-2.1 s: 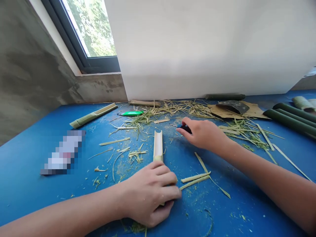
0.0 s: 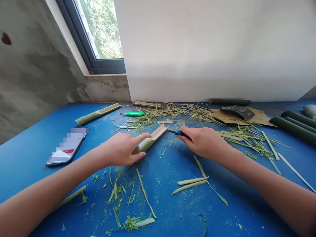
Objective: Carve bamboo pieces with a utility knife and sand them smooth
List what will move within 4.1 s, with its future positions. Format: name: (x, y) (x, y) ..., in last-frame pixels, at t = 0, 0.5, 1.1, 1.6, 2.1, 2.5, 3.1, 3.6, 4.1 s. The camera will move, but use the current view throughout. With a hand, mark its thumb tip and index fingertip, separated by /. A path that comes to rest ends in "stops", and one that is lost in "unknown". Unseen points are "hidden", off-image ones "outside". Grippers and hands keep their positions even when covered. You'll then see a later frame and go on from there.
carved green bamboo piece: (150, 141) (156, 147) stops
black and blue utility knife: (185, 135) (182, 159) (184, 162) (181, 163) (184, 162) (178, 155) (180, 158) (179, 156) (177, 155)
left hand: (145, 154)/(150, 136) (153, 159)/(149, 149) (154, 156)/(148, 150) (154, 155)/(148, 150) stops
right hand: (179, 136)/(183, 137) (168, 145)/(168, 150) (167, 149)/(171, 150) (166, 153)/(171, 150) (166, 152)/(172, 151) (164, 148)/(169, 145) stops

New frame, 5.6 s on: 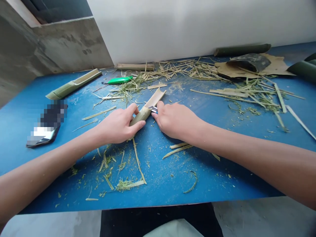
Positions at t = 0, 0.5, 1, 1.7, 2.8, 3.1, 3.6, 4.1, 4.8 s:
carved green bamboo piece: (144, 113) (144, 112) (143, 123) (138, 118) (140, 115) (142, 115) (139, 113) stops
black and blue utility knife: (167, 120) (167, 120) (167, 119) (166, 119) (174, 112) (175, 109) (171, 121) (171, 118) (163, 127)
left hand: (146, 122)/(139, 118) (146, 122)/(137, 119) (142, 126)/(134, 122) (137, 126)/(129, 122) (143, 121)/(133, 121) (144, 122)/(135, 123) (141, 120)/(133, 121) (141, 121)/(133, 118) (140, 118)/(136, 118)

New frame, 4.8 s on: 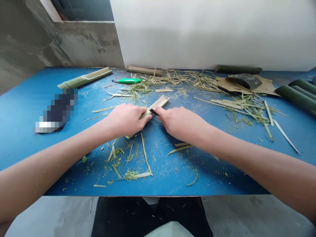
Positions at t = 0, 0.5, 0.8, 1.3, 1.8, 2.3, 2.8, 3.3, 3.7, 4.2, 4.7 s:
carved green bamboo piece: (148, 113) (148, 113) (142, 108) (148, 115) stops
black and blue utility knife: (170, 126) (167, 124) (171, 127) (172, 119) (173, 119) (174, 124) (176, 130) (171, 130) (171, 129) (171, 127) (169, 130)
left hand: (151, 116)/(144, 116) (149, 119)/(139, 119) (144, 113)/(135, 115) (149, 120)/(143, 113) (150, 120)/(145, 113) (150, 120)/(144, 114) (150, 119)/(143, 116) (150, 114)/(146, 115) (149, 113)/(147, 112) (151, 114)/(149, 110) (151, 116)/(145, 117)
right hand: (160, 117)/(157, 114) (155, 116)/(157, 113) (161, 123)/(162, 120) (162, 118)/(163, 113) (163, 117)/(163, 112) (160, 118)/(160, 116) (160, 118)/(161, 118) (157, 119)/(158, 116) stops

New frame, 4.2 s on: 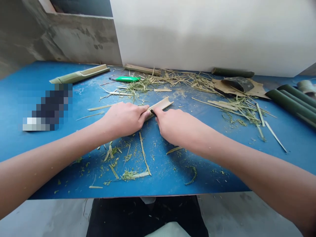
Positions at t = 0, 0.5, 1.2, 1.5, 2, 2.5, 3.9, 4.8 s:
black and blue utility knife: (169, 127) (168, 130) (171, 124) (169, 125) (168, 126) (190, 99) (178, 136) (173, 130)
left hand: (149, 114)/(147, 110) (149, 115)/(143, 116) (147, 116)/(137, 119) (147, 117)/(137, 121) (147, 117)/(140, 118) (145, 114)/(142, 112) (147, 124)/(146, 113) (147, 120)/(143, 115)
right hand: (159, 120)/(156, 115) (157, 119)/(155, 115) (156, 117)/(154, 114) (156, 117)/(154, 113) (154, 117)/(153, 113) (175, 86)/(177, 87) (163, 125)/(163, 121) (162, 121)/(155, 118)

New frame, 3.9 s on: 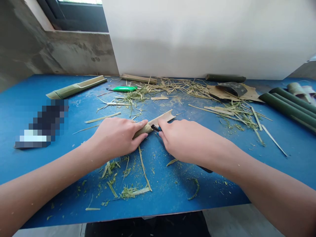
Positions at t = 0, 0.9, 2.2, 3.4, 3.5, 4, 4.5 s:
black and blue utility knife: (178, 147) (171, 140) (172, 135) (206, 113) stops
left hand: (146, 134)/(144, 123) (145, 131)/(142, 124) stops
right hand: (162, 135)/(162, 130) (160, 131)/(154, 127) (156, 126)/(155, 124) (150, 128)/(153, 128) (150, 129)/(154, 129) (151, 125)/(155, 127) (152, 130)/(155, 134)

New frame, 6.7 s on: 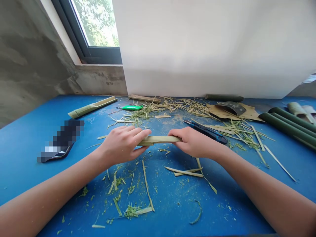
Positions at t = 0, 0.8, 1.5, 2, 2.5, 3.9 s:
carved green bamboo piece: (153, 140) (140, 145) (145, 136) (147, 137) (145, 138) (152, 142)
curled sandpaper sheet, dark with tan back: (231, 109) (231, 109) (231, 106) (187, 114) (164, 128) (165, 132)
left hand: (147, 144)/(148, 133) (137, 153)/(139, 141) (142, 137)/(144, 133) (143, 145)/(142, 138) (144, 145)/(143, 138) (150, 149)/(144, 147)
right hand: (173, 140)/(170, 143) (181, 122)/(181, 123) (238, 107)/(241, 104) (197, 111)/(193, 116) (167, 139)/(160, 126) (162, 143)/(159, 131)

